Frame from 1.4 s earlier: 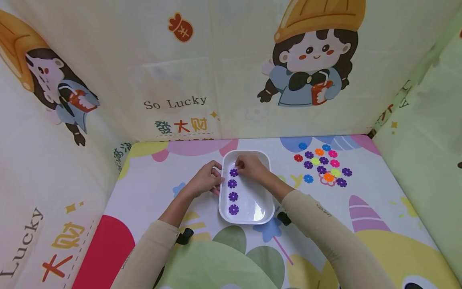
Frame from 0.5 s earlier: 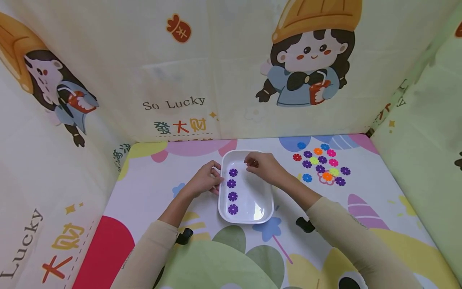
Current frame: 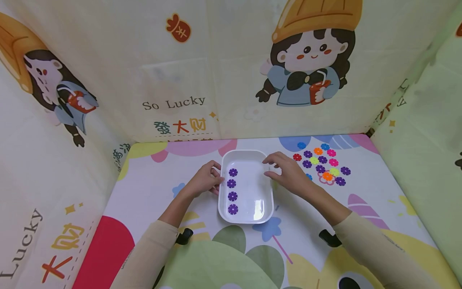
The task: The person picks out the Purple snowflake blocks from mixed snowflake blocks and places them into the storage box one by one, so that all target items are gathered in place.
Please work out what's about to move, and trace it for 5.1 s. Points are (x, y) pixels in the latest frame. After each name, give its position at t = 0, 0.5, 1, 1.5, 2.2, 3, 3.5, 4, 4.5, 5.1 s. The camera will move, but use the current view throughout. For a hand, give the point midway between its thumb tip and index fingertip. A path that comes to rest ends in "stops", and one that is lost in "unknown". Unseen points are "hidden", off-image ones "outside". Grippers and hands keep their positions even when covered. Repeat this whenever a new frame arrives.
purple snowflake block: (340, 181) (340, 181) (340, 181) (340, 180) (339, 179) (334, 176) (321, 172) (300, 171) (281, 171) (256, 182)
right hand: (264, 170) (299, 172) (332, 178) (343, 182) (343, 183) (336, 177) (323, 173) (303, 171) (282, 171) (256, 182)

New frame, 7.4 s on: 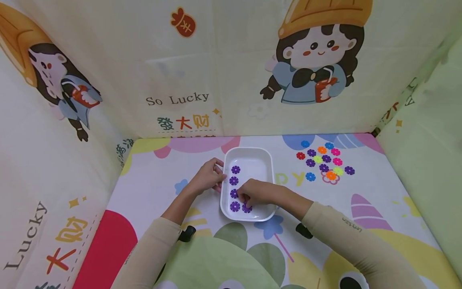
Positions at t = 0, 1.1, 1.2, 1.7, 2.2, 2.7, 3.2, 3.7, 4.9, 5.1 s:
purple snowflake block: (349, 170) (349, 170) (349, 170) (349, 170) (349, 170) (349, 170) (350, 170) (351, 170) (342, 166) (334, 165)
right hand: (243, 208) (253, 190) (257, 187) (290, 177) (325, 168) (347, 168) (351, 169) (352, 171) (342, 166) (335, 166)

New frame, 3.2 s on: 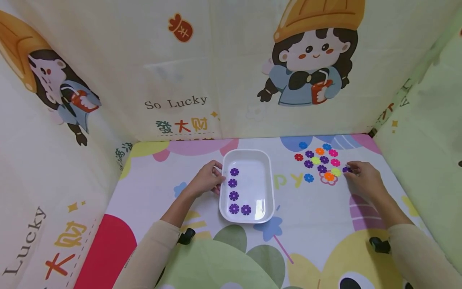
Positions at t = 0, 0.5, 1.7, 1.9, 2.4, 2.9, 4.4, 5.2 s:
purple snowflake block: (347, 170) (348, 171) (338, 166) (331, 165) (311, 167) (286, 171) (246, 192) (245, 196)
right hand: (349, 170) (350, 171) (340, 167) (332, 166) (312, 168) (286, 172) (243, 192) (242, 195)

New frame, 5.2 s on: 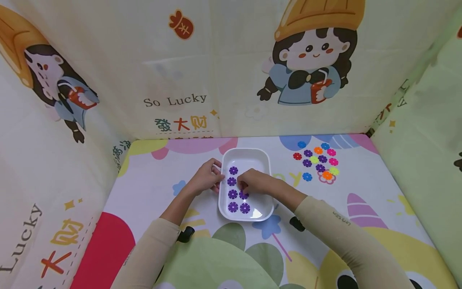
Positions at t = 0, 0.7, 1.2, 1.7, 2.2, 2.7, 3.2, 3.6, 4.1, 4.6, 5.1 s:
right hand: (241, 194) (241, 191) (252, 186) (274, 175) (309, 167) (322, 167) (322, 169) (322, 169) (321, 168) (320, 168) (315, 164)

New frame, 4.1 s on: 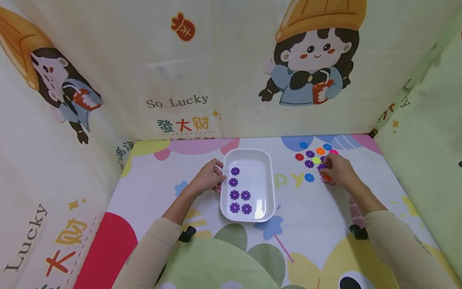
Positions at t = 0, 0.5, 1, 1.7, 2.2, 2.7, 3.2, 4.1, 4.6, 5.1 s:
purple snowflake block: (322, 167) (322, 167) (318, 164) (288, 164) (265, 167) (250, 174) (246, 178) (246, 181) stops
right hand: (324, 169) (323, 169) (317, 165) (290, 165) (265, 168) (248, 175) (245, 178) stops

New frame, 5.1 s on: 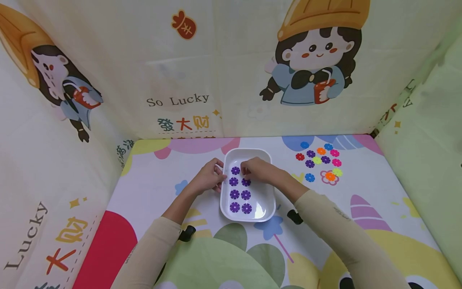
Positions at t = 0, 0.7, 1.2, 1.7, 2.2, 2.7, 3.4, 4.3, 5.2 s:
purple snowflake block: (310, 164) (310, 164) (310, 164) (310, 164) (310, 164) (309, 163) (309, 163) (311, 161) (285, 159)
right hand: (243, 178) (259, 168) (283, 163) (307, 163) (313, 164) (311, 163) (309, 166) (311, 165) (286, 161)

